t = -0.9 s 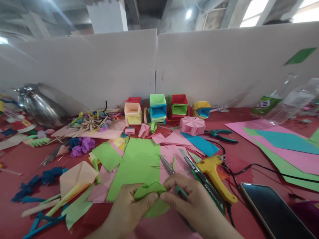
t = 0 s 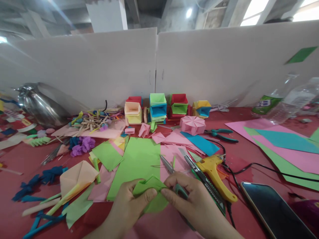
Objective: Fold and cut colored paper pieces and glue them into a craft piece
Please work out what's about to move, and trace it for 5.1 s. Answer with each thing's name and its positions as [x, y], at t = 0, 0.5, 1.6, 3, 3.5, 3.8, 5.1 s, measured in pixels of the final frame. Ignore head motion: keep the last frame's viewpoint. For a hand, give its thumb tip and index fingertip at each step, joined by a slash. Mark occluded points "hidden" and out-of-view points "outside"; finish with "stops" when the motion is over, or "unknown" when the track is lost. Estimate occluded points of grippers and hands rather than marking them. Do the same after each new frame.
folded green paper piece: [154, 195] [156, 201] [163, 195] [160, 202] [165, 201] [166, 195] [160, 202]
left hand: [157, 188]/[154, 196] [157, 188]/[156, 194] [149, 178]/[142, 188] [158, 190]/[160, 192] [156, 185]/[153, 194] [151, 179]/[145, 188] [148, 173]/[140, 193]
right hand: [164, 189]/[167, 196] [161, 193]/[165, 197] [164, 178]/[175, 187] [160, 189]/[168, 197] [163, 184]/[177, 195] [167, 177]/[180, 188] [159, 184]/[173, 194]

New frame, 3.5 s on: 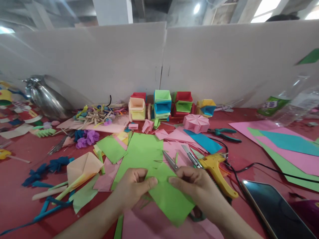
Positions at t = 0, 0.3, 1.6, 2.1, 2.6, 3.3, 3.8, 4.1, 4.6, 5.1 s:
folded green paper piece: [168, 193] [169, 188] [164, 193] [161, 195] [161, 190] [155, 183] [158, 185] [155, 173] [152, 176] [157, 182]
left hand: [161, 178]/[156, 186] [155, 172]/[150, 180] [153, 166]/[144, 184] [154, 169]/[146, 185] [158, 173]/[145, 185] [153, 176]/[155, 177] [140, 162]/[153, 173] [147, 167]/[142, 167] [147, 172]/[143, 173] [150, 174]/[144, 184]
right hand: [167, 177]/[181, 188] [171, 171]/[183, 182] [164, 177]/[176, 187] [161, 180]/[175, 189] [163, 178]/[171, 186] [161, 180]/[161, 178] [173, 183]/[163, 186] [173, 175]/[174, 153] [172, 175]/[169, 166] [168, 173]/[161, 165]

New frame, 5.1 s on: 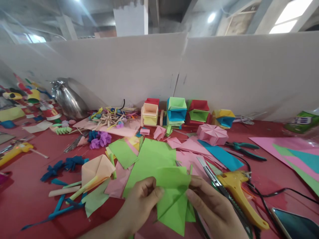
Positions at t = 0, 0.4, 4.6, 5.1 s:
folded green paper piece: [173, 198] [172, 194] [161, 177] [168, 190]
left hand: [166, 188]/[158, 198] [165, 185]/[162, 190] [154, 169]/[146, 183] [164, 183]/[163, 198]

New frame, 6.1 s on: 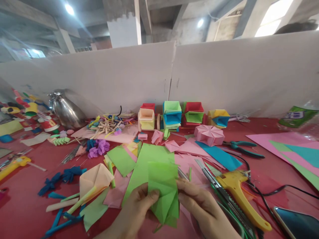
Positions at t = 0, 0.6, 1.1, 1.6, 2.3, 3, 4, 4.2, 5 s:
folded green paper piece: [163, 191] [164, 194] [166, 205] [167, 207] [163, 200] [159, 193] [165, 193] [169, 198] [171, 205]
left hand: [162, 188]/[166, 191] [165, 191]/[170, 193] [155, 182]/[165, 185] [150, 180]/[162, 184] [149, 179]/[155, 188] unknown
right hand: [179, 192]/[170, 182] [173, 195]/[166, 182] [175, 199]/[163, 194] [168, 214]/[163, 196] [182, 207]/[160, 188] [176, 188]/[173, 180] [174, 186]/[178, 194] [176, 183]/[180, 194] [174, 186]/[175, 188]

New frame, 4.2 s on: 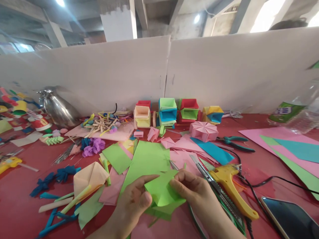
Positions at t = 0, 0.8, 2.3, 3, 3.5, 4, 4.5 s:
folded green paper piece: [163, 193] [165, 199] [156, 191] [155, 190] [157, 191] [156, 189] [161, 185]
left hand: [153, 187]/[161, 177] [163, 209]/[162, 193] [158, 190]/[158, 191] [153, 182]/[154, 184] [153, 184]/[154, 192] unknown
right hand: [170, 178]/[175, 188] [168, 181]/[170, 183] [164, 200]/[157, 184] [166, 193]/[162, 190] [167, 192]/[164, 181] [170, 192]/[165, 172] [174, 184]/[168, 167]

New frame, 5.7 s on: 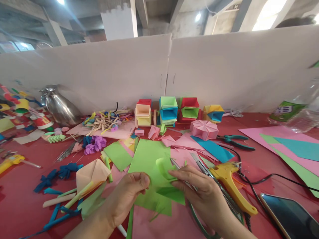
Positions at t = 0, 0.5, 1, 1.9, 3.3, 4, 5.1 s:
folded green paper piece: [163, 183] [164, 181] [165, 177] [162, 184] [159, 197] [158, 197] [156, 194]
left hand: [151, 178]/[148, 185] [152, 181]/[146, 168] [150, 182]/[149, 165] [149, 183]/[158, 171] [157, 197]/[163, 186] [157, 202]/[163, 186] [155, 186]/[153, 179]
right hand: [175, 180]/[167, 176] [173, 179]/[168, 173] [174, 177]/[170, 170] [173, 182]/[166, 177] [167, 191]/[162, 193] [166, 190]/[161, 195] [165, 190]/[163, 185]

